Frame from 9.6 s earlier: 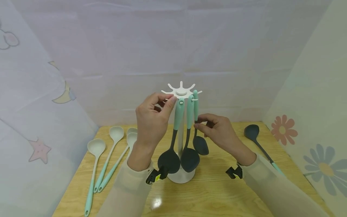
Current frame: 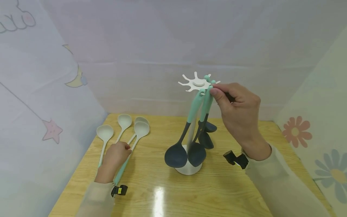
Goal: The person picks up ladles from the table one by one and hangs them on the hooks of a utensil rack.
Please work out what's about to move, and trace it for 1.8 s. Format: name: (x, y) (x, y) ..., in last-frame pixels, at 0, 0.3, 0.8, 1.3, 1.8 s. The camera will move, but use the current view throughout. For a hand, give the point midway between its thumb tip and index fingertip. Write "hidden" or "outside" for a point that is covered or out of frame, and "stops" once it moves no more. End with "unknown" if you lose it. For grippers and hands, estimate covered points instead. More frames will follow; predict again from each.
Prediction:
white ladle with mint handle: (132, 150) (132, 150) (131, 151) (132, 151) (140, 152)
left hand: (133, 151) (130, 157) (129, 160) (129, 162) (143, 156)

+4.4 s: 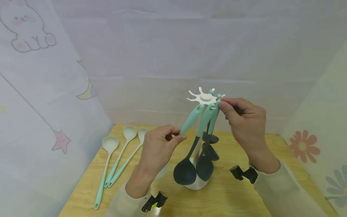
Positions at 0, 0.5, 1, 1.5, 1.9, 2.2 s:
white ladle with mint handle: (178, 138) (177, 137) (181, 135) (190, 133) (192, 134) (193, 134)
left hand: (188, 137) (187, 135) (191, 133) (197, 132) stops

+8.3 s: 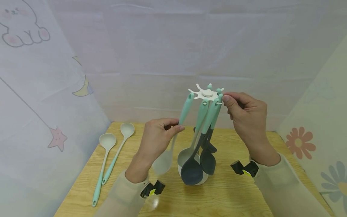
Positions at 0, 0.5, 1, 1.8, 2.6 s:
white ladle with mint handle: (178, 128) (182, 128) (185, 127) stops
left hand: (187, 125) (191, 125) (194, 125) stops

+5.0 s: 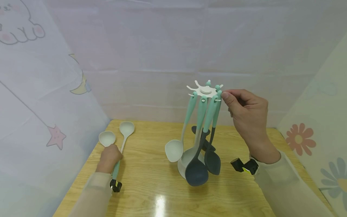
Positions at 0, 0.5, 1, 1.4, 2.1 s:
white ladle with mint handle: (121, 152) (130, 149) (137, 147) (144, 142) (154, 132)
left hand: (122, 159) (134, 149) (144, 147) (150, 142) (160, 130)

